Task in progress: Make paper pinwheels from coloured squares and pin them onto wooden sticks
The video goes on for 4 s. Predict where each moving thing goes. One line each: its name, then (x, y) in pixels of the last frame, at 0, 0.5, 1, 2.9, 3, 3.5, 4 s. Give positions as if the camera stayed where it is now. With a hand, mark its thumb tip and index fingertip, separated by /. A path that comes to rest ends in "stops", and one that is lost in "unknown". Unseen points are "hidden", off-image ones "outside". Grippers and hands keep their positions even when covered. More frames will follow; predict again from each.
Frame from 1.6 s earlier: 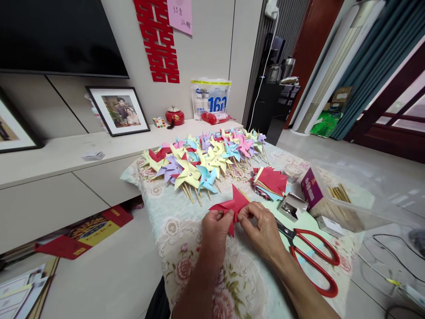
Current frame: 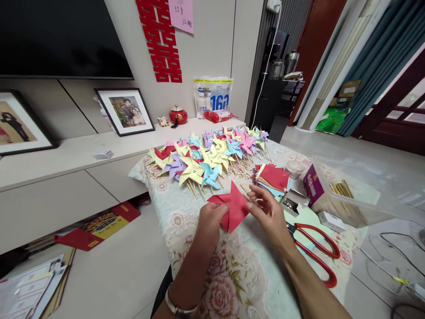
red paper pinwheel: (230, 206) (226, 202) (230, 204) (236, 220) (236, 220) (238, 222) (237, 228)
right hand: (247, 205)/(248, 190) (236, 218)/(235, 219) (242, 211)/(240, 218) (239, 219)/(239, 190) (238, 220)/(240, 189) (239, 221)/(244, 185) (240, 227)/(239, 188)

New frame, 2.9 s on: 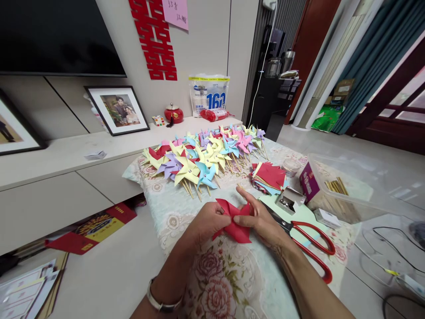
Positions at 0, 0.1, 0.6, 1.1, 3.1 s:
red paper pinwheel: (233, 220) (233, 220) (234, 222) (233, 228) (221, 201)
right hand: (235, 218)/(236, 189) (235, 220)/(237, 188) (235, 221)/(240, 184) (236, 227)/(235, 187) (240, 213)/(229, 213)

